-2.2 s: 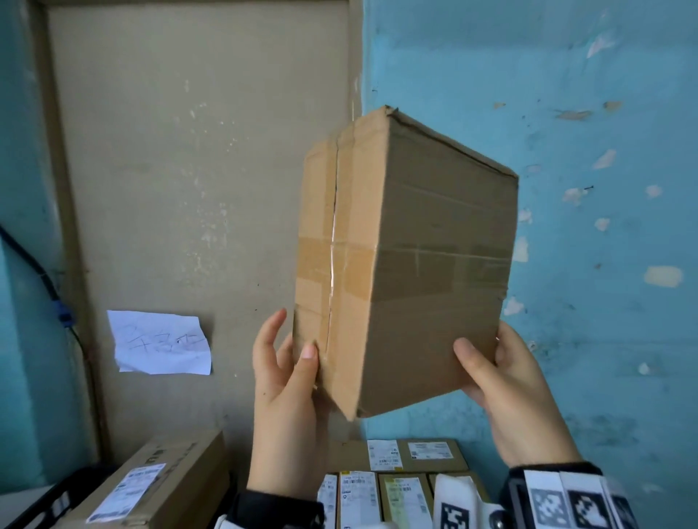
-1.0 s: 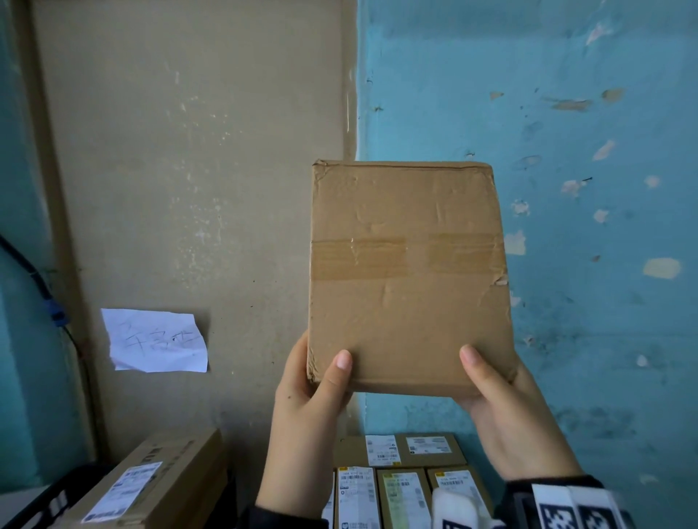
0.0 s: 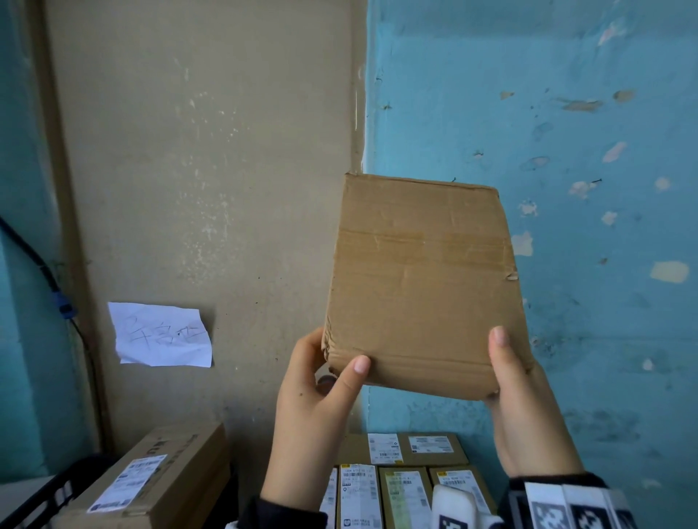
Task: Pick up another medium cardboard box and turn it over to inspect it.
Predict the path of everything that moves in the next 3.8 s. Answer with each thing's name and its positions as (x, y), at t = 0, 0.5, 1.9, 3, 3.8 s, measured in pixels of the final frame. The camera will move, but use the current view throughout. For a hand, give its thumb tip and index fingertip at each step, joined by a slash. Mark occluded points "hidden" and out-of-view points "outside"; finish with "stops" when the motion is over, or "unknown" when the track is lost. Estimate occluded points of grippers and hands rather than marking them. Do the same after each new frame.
cardboard box with white label marked 10: (423, 284) (415, 319) (417, 323) (410, 295) (414, 268)
left hand: (379, 358)/(354, 336) (362, 367)/(338, 317) (370, 361)/(359, 334) (282, 340)/(272, 308) (307, 354)/(294, 317)
right hand: (519, 355)/(462, 326) (475, 335)/(442, 334) (489, 350)/(457, 336) (546, 343)/(514, 344) (431, 373)/(444, 342)

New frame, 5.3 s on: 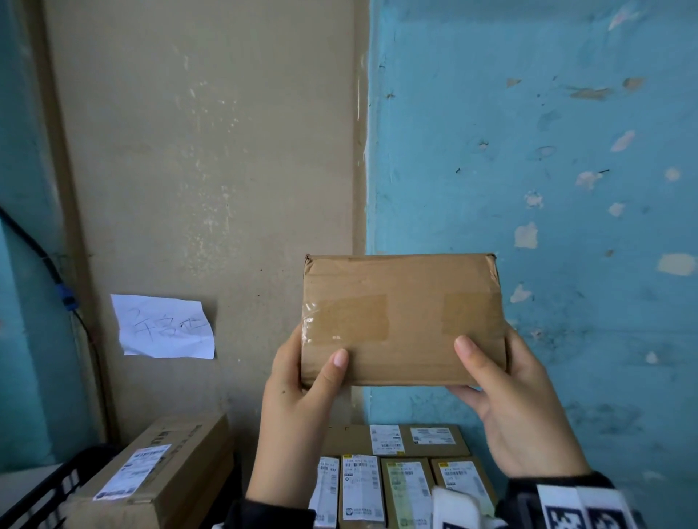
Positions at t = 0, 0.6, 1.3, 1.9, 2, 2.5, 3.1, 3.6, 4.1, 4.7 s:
cardboard box with white label marked 10: (404, 320) (411, 323) (427, 321) (415, 320) (412, 314) (411, 296) (379, 299) (379, 296) (396, 314) (503, 323)
left hand: (344, 359)/(329, 319) (347, 360)/(337, 322) (361, 376)/(340, 317) (335, 357)/(345, 320) (324, 354)/(335, 324) (308, 344)/(337, 340) (323, 357)/(319, 334) (304, 352)/(320, 341) (308, 368)/(316, 347) (449, 370)/(430, 348)
right hand: (474, 368)/(453, 315) (481, 368)/(458, 327) (541, 324)/(497, 318) (519, 334)/(491, 327) (513, 340)/(492, 330) (489, 370)/(478, 345) (437, 372)/(451, 344) (517, 356)/(467, 316) (503, 388)/(469, 337) (570, 412)/(531, 357)

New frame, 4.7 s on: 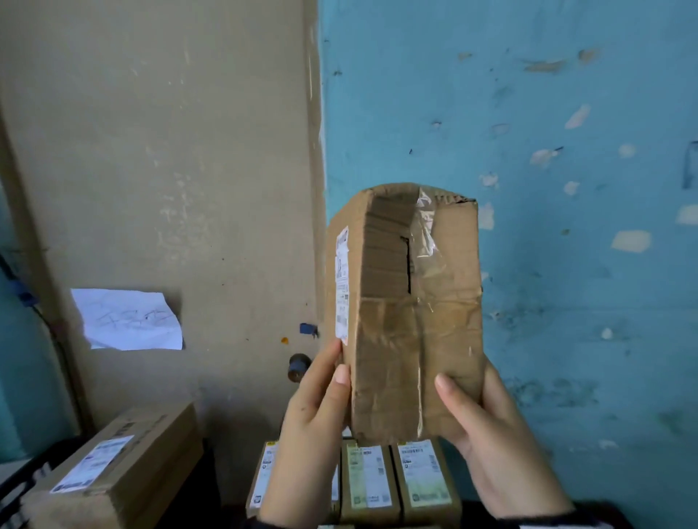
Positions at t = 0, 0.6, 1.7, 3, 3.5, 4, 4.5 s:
cardboard box with white label marked 10: (407, 311) (379, 287) (385, 287) (341, 304) (339, 300) (353, 311) (325, 300)
left hand: (352, 359)/(347, 336) (343, 353)/(355, 331) (276, 371)/(265, 321) (256, 389)/(280, 387) (248, 392)/(242, 360) (291, 381)/(294, 348) (281, 410)/(294, 365)
right hand: (443, 400)/(436, 343) (416, 359)/(430, 298) (437, 366)/(445, 334) (468, 362)/(432, 338) (430, 412)/(404, 344) (396, 425)/(395, 336) (360, 395)/(382, 337)

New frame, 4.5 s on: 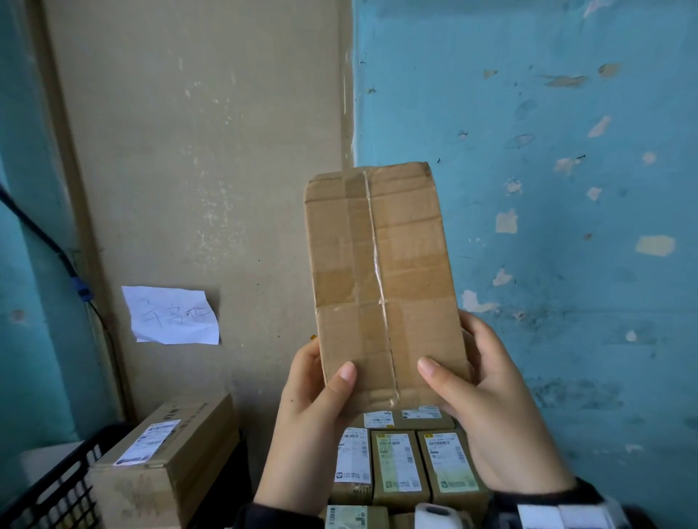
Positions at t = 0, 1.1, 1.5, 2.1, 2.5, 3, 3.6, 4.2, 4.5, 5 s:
cardboard box with white label marked 10: (384, 287) (362, 296) (377, 305) (373, 338) (312, 369) (112, 363) (67, 349) (45, 350) (28, 344) (25, 349)
left hand: (353, 373)/(355, 341) (276, 375)/(295, 348) (282, 356)/(301, 334) (309, 404)/(325, 384) (211, 450)/(237, 420) outside outside outside outside outside
right hand: (415, 365)/(434, 317) (397, 353)/(453, 292) (427, 349)/(428, 339) (439, 405)/(441, 383) (382, 444)/(379, 422) (123, 451)/(138, 412) (63, 437)/(85, 390) (40, 461)/(36, 419) outside/(48, 396) outside/(30, 397)

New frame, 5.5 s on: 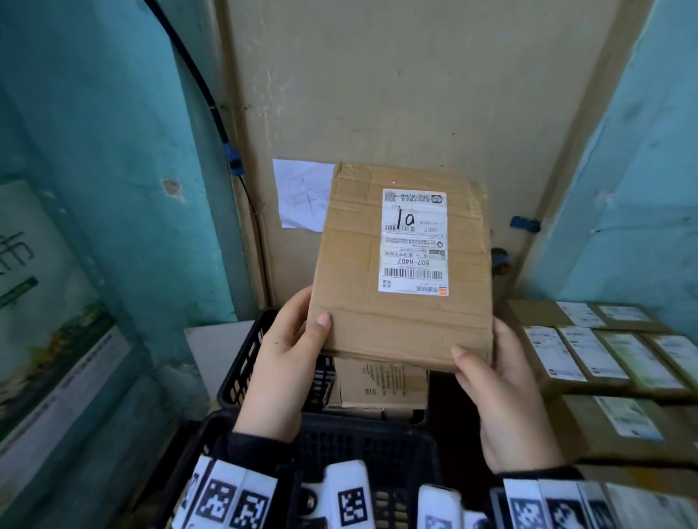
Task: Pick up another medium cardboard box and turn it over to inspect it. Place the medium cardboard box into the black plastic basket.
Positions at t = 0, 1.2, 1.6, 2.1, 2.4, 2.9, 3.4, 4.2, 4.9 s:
cardboard box with white label marked 10: (404, 265) (391, 282) (387, 294) stops
left hand: (321, 313)/(327, 286) (346, 283)/(347, 279) (348, 288)/(345, 281) (345, 290)/(334, 282) (344, 278)/(322, 268) (464, 272)/(429, 244) outside outside/(695, 288) (667, 294)/(621, 266)
right hand: (451, 352)/(460, 316) (427, 291)/(421, 288) (420, 292)/(421, 287) (425, 290)/(449, 283) (439, 282)/(463, 273) (594, 281)/(608, 264) outside outside outside

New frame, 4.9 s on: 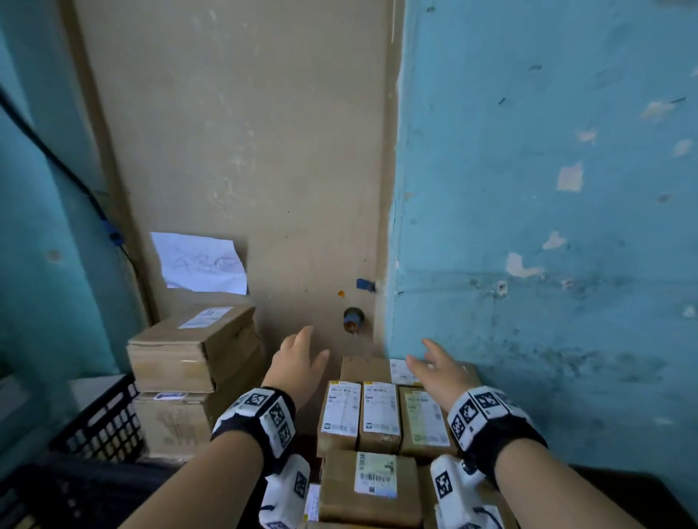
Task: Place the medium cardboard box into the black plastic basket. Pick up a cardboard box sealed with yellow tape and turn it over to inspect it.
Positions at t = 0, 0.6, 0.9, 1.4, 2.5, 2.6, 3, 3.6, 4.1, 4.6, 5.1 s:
cardboard box with yellow tape: outside outside outside outside outside outside outside (416, 323) (551, 3) (556, 168) (583, 189)
left hand: (325, 348)/(309, 323) (343, 414)/(327, 388) (336, 466)/(318, 440) outside/(288, 519) outside outside outside/(287, 497) (339, 321)/(316, 279) (417, 47)/(381, 37) (442, 200)/(403, 173) (517, 224)/(442, 179)
right hand: (406, 353)/(421, 336) (419, 412)/(433, 393) (416, 465)/(430, 442) outside/(402, 524) outside outside outside/(420, 511) (504, 344)/(516, 299) (682, 40)/outside outside/(680, 151) outside

